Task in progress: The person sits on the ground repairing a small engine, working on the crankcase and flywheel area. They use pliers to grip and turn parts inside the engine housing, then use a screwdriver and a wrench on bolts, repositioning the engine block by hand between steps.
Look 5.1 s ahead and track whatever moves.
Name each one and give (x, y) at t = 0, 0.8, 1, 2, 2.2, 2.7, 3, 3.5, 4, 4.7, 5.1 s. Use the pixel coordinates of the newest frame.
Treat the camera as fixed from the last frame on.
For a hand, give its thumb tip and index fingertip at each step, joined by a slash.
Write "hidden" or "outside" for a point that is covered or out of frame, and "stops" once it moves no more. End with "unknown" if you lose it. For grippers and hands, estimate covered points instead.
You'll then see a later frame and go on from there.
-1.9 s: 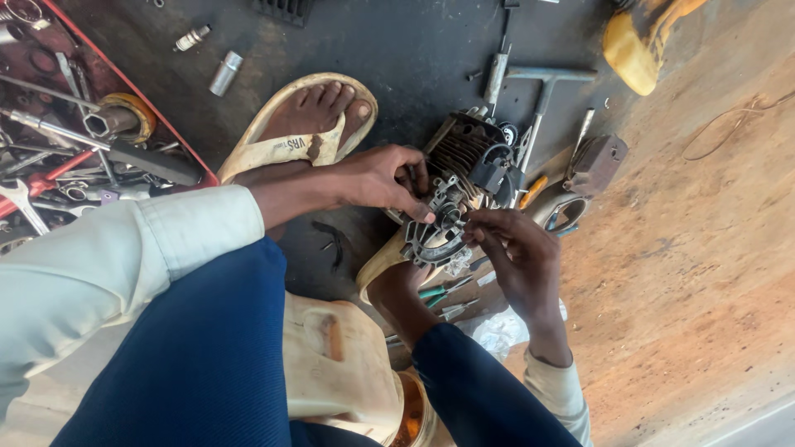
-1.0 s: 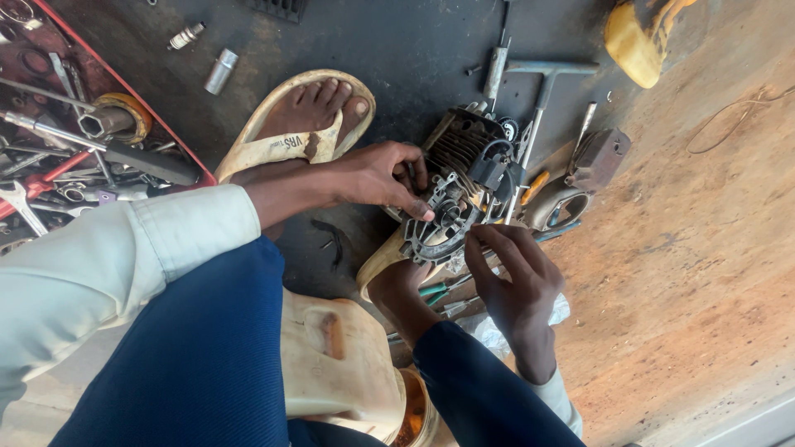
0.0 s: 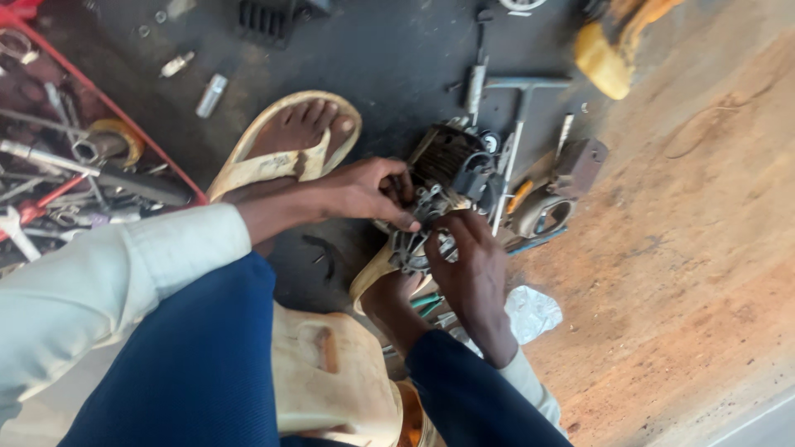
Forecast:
small engine block: (442, 196) (399, 221) (398, 223) (395, 219) (398, 221) (398, 220) (399, 223) (405, 219) (415, 191) (436, 187) (440, 185)
left hand: (426, 234)/(420, 206) (371, 236)/(363, 210) (371, 237)/(362, 209) (370, 228)/(361, 205) (367, 231)/(362, 207) (371, 231)/(364, 209) (370, 232)/(365, 210) (380, 240)/(377, 214) (393, 223)/(388, 197) (414, 224)/(405, 197) (420, 223)/(412, 196)
right hand: (434, 238)/(437, 229) (385, 252)/(391, 242) (385, 253)/(388, 243) (378, 249)/(382, 238) (386, 252)/(389, 242) (381, 252)/(390, 240) (392, 254)/(397, 242) (399, 251)/(400, 240) (432, 243)/(407, 217) (450, 243)/(422, 219) (454, 241)/(430, 219)

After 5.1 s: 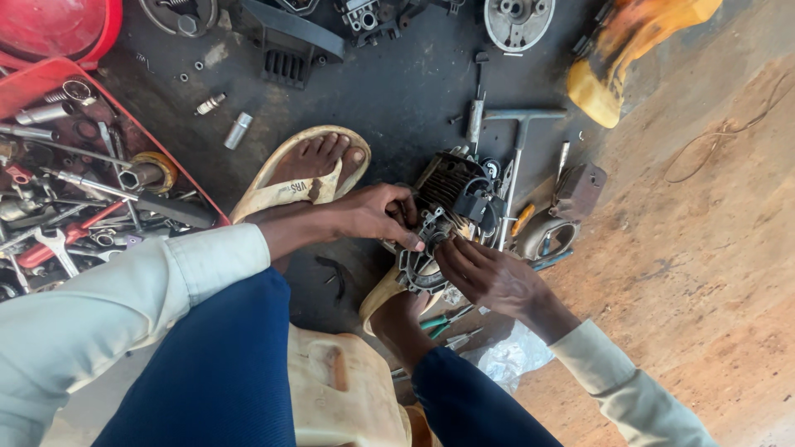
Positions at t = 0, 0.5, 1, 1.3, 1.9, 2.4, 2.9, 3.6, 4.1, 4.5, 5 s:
small engine block: (445, 217) (448, 218) (457, 223) stops
metal pliers: (507, 180) (507, 180) (507, 180) (510, 195) (621, 229) (620, 269) (591, 342) (535, 326) (517, 327) (510, 330) (503, 322)
left hand: (428, 251)/(422, 227) (429, 253)/(422, 228) (429, 257)/(421, 228) (424, 257)/(422, 213) (495, 250)/(555, 264) (532, 304)/(521, 301) (555, 325)/(573, 335) (511, 345)/(517, 328) (496, 333)/(505, 326) (491, 329)/(497, 329) (491, 328)/(493, 321)
right hand: (462, 269)/(439, 248) (464, 267)/(435, 249) (497, 225)/(505, 206) (493, 224)/(498, 210) (606, 288)/(601, 272) (629, 333)/(601, 296) (608, 352)/(581, 333) (561, 330)/(539, 319) (542, 325)/(525, 313) (520, 322)/(514, 313) (477, 368)/(479, 333)

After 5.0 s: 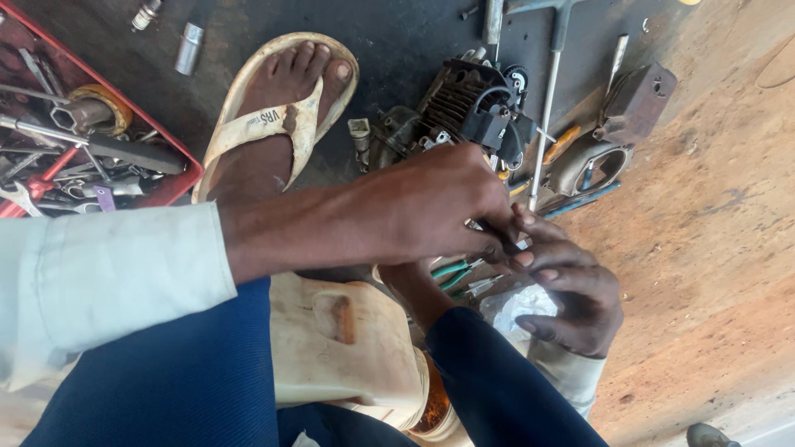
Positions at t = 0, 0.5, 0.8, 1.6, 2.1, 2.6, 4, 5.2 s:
metal pliers: (503, 241) (494, 239) (477, 235) (472, 220) (418, 236) (376, 269) (400, 265) (376, 241)
left hand: (502, 257)/(506, 249) (486, 238)/(499, 219) (456, 227)/(478, 210) (456, 222)/(479, 202) (389, 276)/(413, 264) (357, 289)/(396, 275) (377, 278)/(448, 166) (370, 246)/(418, 207)
right hand: (482, 307)/(484, 264) (549, 300)/(546, 255) (496, 301)/(523, 261) (504, 304)/(528, 294) (577, 217)/(525, 227) (428, 239)/(400, 235) (453, 209)/(444, 206) (351, 245)/(402, 217)

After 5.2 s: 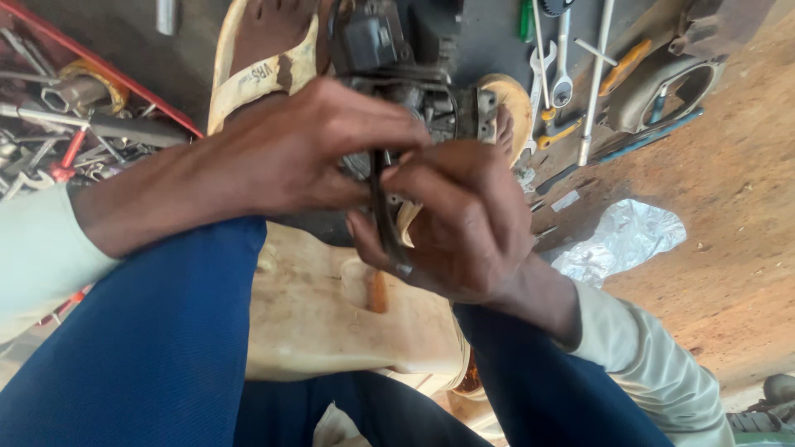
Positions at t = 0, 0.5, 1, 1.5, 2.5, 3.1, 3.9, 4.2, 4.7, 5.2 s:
small engine block: (404, 87) (406, 93) (450, 99) (458, 104) (418, 81) stops
metal pliers: (383, 199) (342, 66) (339, 53) (352, 48) (474, 83) (609, 150) (565, 186) (560, 188) (541, 218) (517, 229)
left hand: (382, 205)/(436, 151) (377, 132)/(386, 51) (376, 106)/(362, 43) (365, 77)/(375, 64) (457, 227)/(469, 70) (552, 165)/(617, 132) (517, 188)/(547, 162) (525, 181)/(548, 167) (520, 214)/(529, 208) (514, 232)/(510, 215)
right hand: (355, 205)/(406, 165) (439, 108)/(465, 58) (479, 136)/(494, 113) (469, 165)/(493, 142) (483, 186)/(521, 146) (609, 227)/(604, 178) (573, 234)/(551, 194) (559, 240)/(533, 200) (531, 238)/(531, 190) (543, 270)/(546, 223)

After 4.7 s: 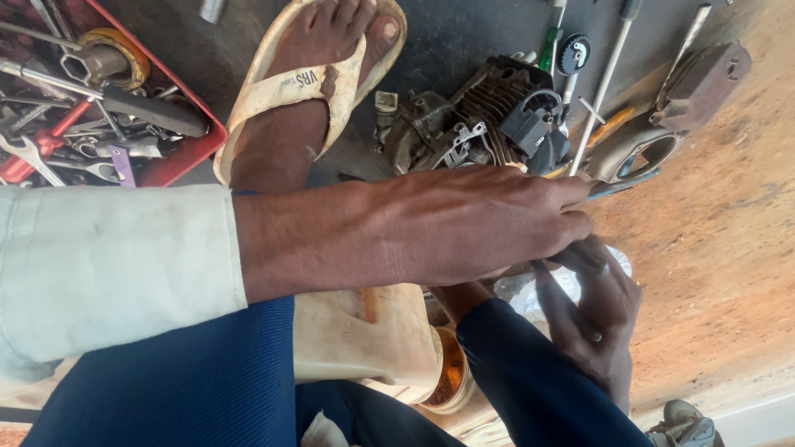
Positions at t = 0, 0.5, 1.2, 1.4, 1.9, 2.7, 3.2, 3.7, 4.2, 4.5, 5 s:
small engine block: (478, 127) (478, 127) (486, 142) (486, 142) (485, 139) (488, 138) (489, 133) (492, 126) (489, 125) (490, 127) (475, 143)
metal pliers: (559, 255) (537, 261) (505, 200) (504, 198) (499, 194) (503, 195) (498, 195) (514, 206) (508, 202) (512, 204) (490, 196)
left hand: (553, 251)/(553, 245) (541, 265)/(535, 249) (443, 184)/(475, 129) (453, 190)/(472, 154) (451, 189)/(481, 149) (453, 184)/(471, 157) (457, 196)/(489, 171) (486, 197)/(501, 194) (481, 176)/(491, 184) (491, 180)/(491, 186) (382, 233)/(478, 92)
right hand: (539, 269)/(548, 228) (546, 298)/(566, 260) (600, 261)/(569, 214) (601, 254)/(570, 200) (582, 261)/(558, 200) (579, 266)/(575, 212) (562, 261)/(512, 226) (556, 259)/(489, 230) (607, 288)/(561, 217) (564, 267)/(560, 194) (569, 236)/(571, 190)

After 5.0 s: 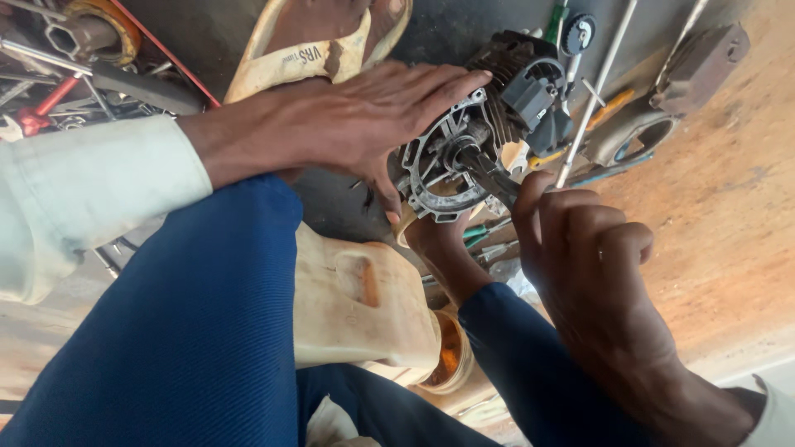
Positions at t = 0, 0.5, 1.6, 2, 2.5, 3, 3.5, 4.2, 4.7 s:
small engine block: (482, 128) (485, 123) (497, 116) (497, 120) (503, 121) (501, 124) (496, 125) (509, 114) (509, 114)
metal pliers: (497, 181) (505, 179) (575, 211) (577, 188) (566, 173) (561, 174) (554, 171) (571, 174) (540, 151)
left hand: (385, 218)/(484, 76) (397, 209)/(493, 69) (471, 135)/(462, 137) (464, 142)/(451, 144) (470, 161)/(459, 155) (472, 163)/(466, 152) (495, 131)/(529, 100) (570, 184)/(572, 173) (524, 166)/(532, 154)
right hand: (574, 220)/(577, 175) (542, 252)/(533, 188) (625, 269)/(593, 235) (572, 281)/(547, 249) (556, 271)/(533, 226) (551, 274)/(528, 226) (578, 280)/(561, 222) (635, 230)/(648, 219) (594, 211)/(610, 193)

